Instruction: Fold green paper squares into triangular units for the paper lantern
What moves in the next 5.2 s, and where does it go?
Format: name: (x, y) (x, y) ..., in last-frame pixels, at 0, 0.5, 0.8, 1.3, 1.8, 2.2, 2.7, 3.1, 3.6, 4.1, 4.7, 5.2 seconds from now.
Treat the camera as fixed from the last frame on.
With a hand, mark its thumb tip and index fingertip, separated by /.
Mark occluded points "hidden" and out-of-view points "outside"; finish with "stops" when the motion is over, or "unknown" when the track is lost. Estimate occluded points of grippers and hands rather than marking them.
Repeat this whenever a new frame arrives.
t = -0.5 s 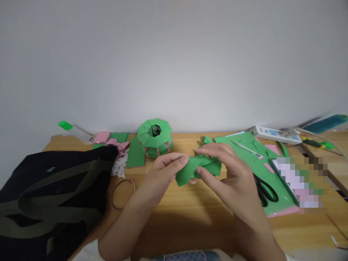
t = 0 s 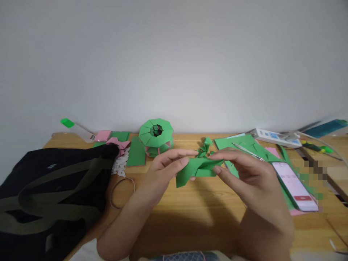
green paper square, partly folded: (198, 169) (200, 174) (199, 176) (199, 177) (198, 177) (198, 178) (198, 177) (199, 178) (200, 182) (201, 183) (201, 181) (198, 181)
left hand: (191, 159)/(197, 154) (191, 162)/(194, 171) (192, 163)/(197, 167) (191, 164)/(193, 169) (191, 164)/(193, 164) (191, 165)/(193, 165) (189, 164)/(193, 164) (195, 165)/(198, 175) (193, 173)/(200, 175) (192, 171)/(199, 178) (193, 172)/(197, 178) (191, 170)/(196, 168)
right hand: (214, 167)/(210, 159) (213, 170)/(211, 163) (218, 173)/(212, 176) (215, 172)/(210, 173) (213, 173)/(208, 163) (208, 176)/(205, 165) (207, 170)/(204, 160) (208, 172)/(204, 160) (216, 177)/(211, 178) (216, 179)/(209, 182) (215, 179)/(209, 180) (215, 179)/(202, 178)

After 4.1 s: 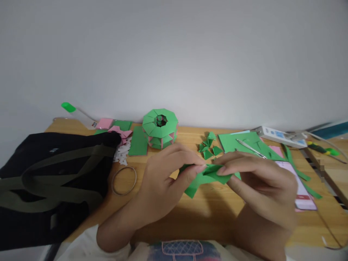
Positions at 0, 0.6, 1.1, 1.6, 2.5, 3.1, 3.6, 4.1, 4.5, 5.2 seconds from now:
green paper square, partly folded: (209, 175) (209, 174) (205, 173) (205, 173) (208, 171) (208, 172) (205, 169) (207, 166) (206, 163) (202, 171)
left hand: (200, 163)/(207, 170) (200, 164)/(205, 171) (198, 162)/(204, 160) (203, 164)/(206, 165) (204, 164)/(206, 162) (199, 161)/(203, 164) (196, 158)/(201, 161) (200, 162)/(202, 161) (204, 165)/(202, 169) (197, 166)/(195, 166)
right hand: (224, 173)/(220, 175) (223, 173)/(220, 173) (223, 173)/(210, 170) (223, 173)/(211, 173) (214, 167)/(219, 156) (219, 167)/(226, 155) (214, 164)/(217, 149) (214, 158)/(216, 145) (214, 156)/(213, 146) (205, 171)/(204, 177)

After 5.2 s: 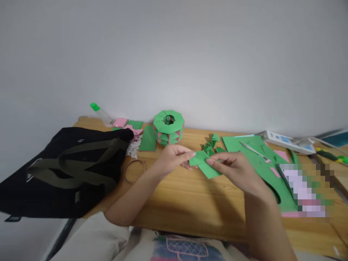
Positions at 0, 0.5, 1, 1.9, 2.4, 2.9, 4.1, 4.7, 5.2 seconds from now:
green paper square, partly folded: (204, 163) (186, 193) (191, 190) stops
small green triangular paper unit: (220, 150) (220, 150) (220, 150) (228, 174) (226, 175) (219, 152) stops
thin roll of white tape: (134, 171) (134, 171) (134, 171) (134, 171) (134, 171) (134, 171) (179, 223) (190, 229) (188, 198)
black-handled scissors: (272, 191) (272, 191) (272, 191) (272, 191) (272, 191) (272, 191) (272, 191) (272, 191) (256, 180)
left hand: (199, 155)/(197, 157) (182, 188)/(179, 189) (179, 181)/(177, 175) (226, 169)/(227, 167) (227, 174)/(228, 171) (155, 162)/(159, 161) (181, 229)/(186, 211) (203, 222)/(200, 208) (195, 206)/(194, 182)
right hand: (205, 160)/(205, 167) (193, 192)/(191, 194) (225, 173)/(220, 161) (246, 185)/(239, 180) (234, 181)/(226, 178) (219, 158)/(215, 159) (186, 228)/(183, 220) (200, 220)/(197, 218) (258, 190)/(256, 187)

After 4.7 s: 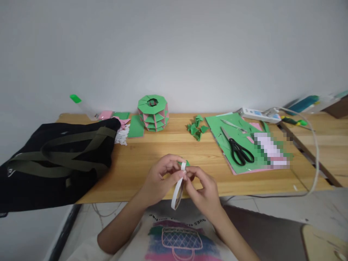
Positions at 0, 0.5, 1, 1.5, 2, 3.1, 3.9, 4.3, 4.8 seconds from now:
thin roll of white tape: (179, 187) (174, 165) (175, 160) (176, 157) (176, 152) (126, 159) (119, 160) stops
black-handled scissors: (237, 149) (234, 147) (235, 146) (256, 155) (220, 171) (245, 146) (238, 146) stops
short strip of white tape: hidden hidden hidden hidden hidden hidden (177, 155) (208, 152) hidden
left hand: (185, 172)/(184, 164) (178, 162)/(177, 146) (180, 157)/(178, 143) (180, 154)/(177, 140) (178, 148)/(184, 133) (130, 158)/(134, 149) (175, 169)/(176, 154) (138, 175)/(129, 164) (173, 187)/(176, 171)
right hand: (186, 177)/(182, 175) (237, 154)/(236, 152) (241, 154)/(245, 155) (267, 167)/(234, 167) (220, 184)/(221, 179) (240, 151)/(246, 155) (179, 159)/(177, 161) (203, 166)/(206, 156) (187, 166)/(185, 151)

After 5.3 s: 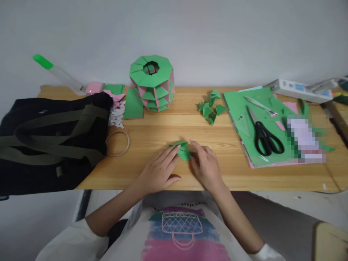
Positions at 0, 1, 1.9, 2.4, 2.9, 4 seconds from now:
green paper square, partly folded: (183, 150) (178, 148) (175, 149) (175, 149) (174, 148) (172, 149)
short strip of white tape: hidden (189, 148) (182, 151) stops
left hand: (181, 178)/(180, 157) (182, 173)/(182, 155) (180, 174)/(182, 158) (179, 173)/(182, 161) (179, 172)/(181, 161) (178, 169)/(180, 157)
right hand: (194, 156)/(188, 140) (192, 153)/(190, 152) (187, 149)/(186, 155) (186, 149)/(186, 155) (186, 149)/(185, 153) (188, 149)/(191, 154)

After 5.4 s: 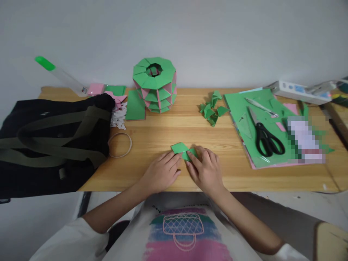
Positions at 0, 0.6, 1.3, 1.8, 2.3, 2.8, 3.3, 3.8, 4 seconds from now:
green paper square, partly folded: (183, 151) (183, 151) (188, 155) (202, 80) (199, 83) (199, 83) (201, 84) (203, 82) (204, 82)
short strip of white tape: hidden hidden (190, 155) (193, 85) (196, 87) (200, 89) hidden hidden hidden
left hand: (181, 169)/(182, 158) (178, 173)/(181, 158) (171, 166)/(180, 159) (191, 95)/(198, 103) (185, 90)/(190, 112) (185, 88)/(190, 109) (188, 92)/(195, 111) (191, 100)/(197, 115) (190, 103)/(196, 119)
right hand: (188, 161)/(187, 153) (192, 159)/(190, 153) (208, 161)/(206, 163) (210, 104)/(201, 86) (204, 103)/(200, 90) (205, 105)/(203, 94) (207, 105)/(204, 92) (208, 105)/(206, 95) (206, 106)/(205, 97)

